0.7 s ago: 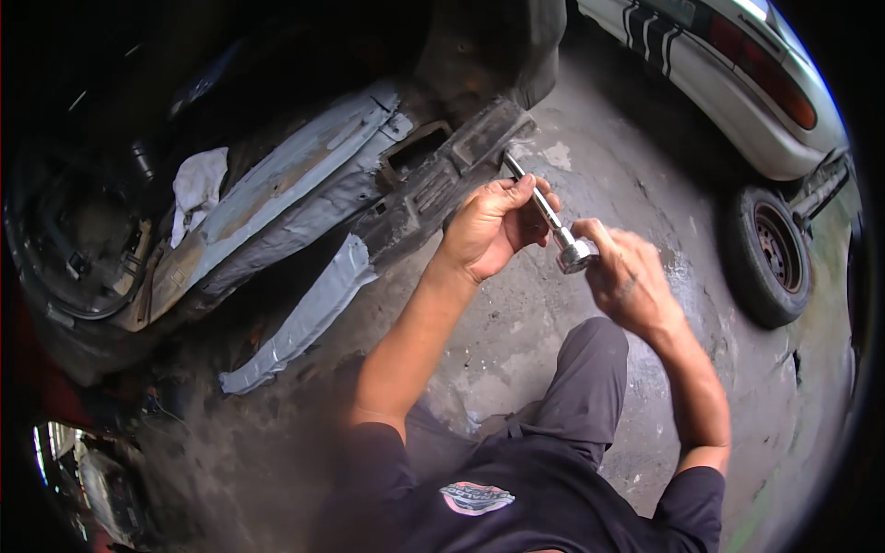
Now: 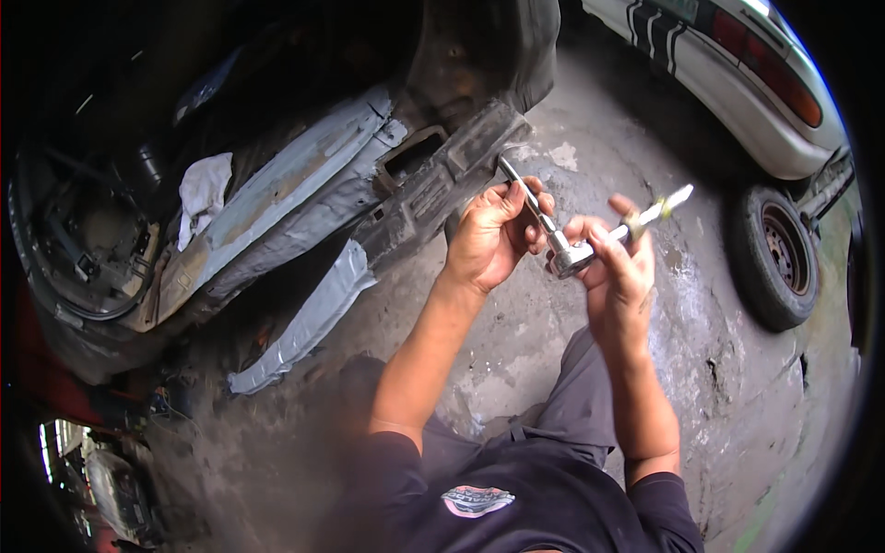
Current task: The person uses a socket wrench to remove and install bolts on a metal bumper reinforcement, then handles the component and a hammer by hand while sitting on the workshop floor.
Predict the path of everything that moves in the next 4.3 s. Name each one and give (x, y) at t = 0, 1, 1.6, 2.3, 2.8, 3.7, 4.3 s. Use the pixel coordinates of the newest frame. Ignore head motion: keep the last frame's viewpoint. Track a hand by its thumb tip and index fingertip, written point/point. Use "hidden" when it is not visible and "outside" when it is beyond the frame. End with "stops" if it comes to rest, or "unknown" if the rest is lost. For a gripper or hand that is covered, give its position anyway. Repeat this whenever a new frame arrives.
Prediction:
chrome socket wrench with extension and yellow tape: (578, 254) (548, 270) (571, 237) (607, 193) (530, 245) (435, 407) (423, 368)
left hand: (511, 181)/(535, 186) (508, 179)/(528, 180) (519, 183)/(544, 187) (512, 185)/(531, 187) (545, 216)/(560, 225) (438, 399)/(443, 402) (327, 375)/(328, 379)
right hand: (598, 230)/(604, 200) (529, 284)/(545, 234) (589, 257)/(553, 227) (569, 235)/(591, 160) (563, 291)/(558, 254) (459, 412)/(462, 389) (437, 377)/(432, 367)

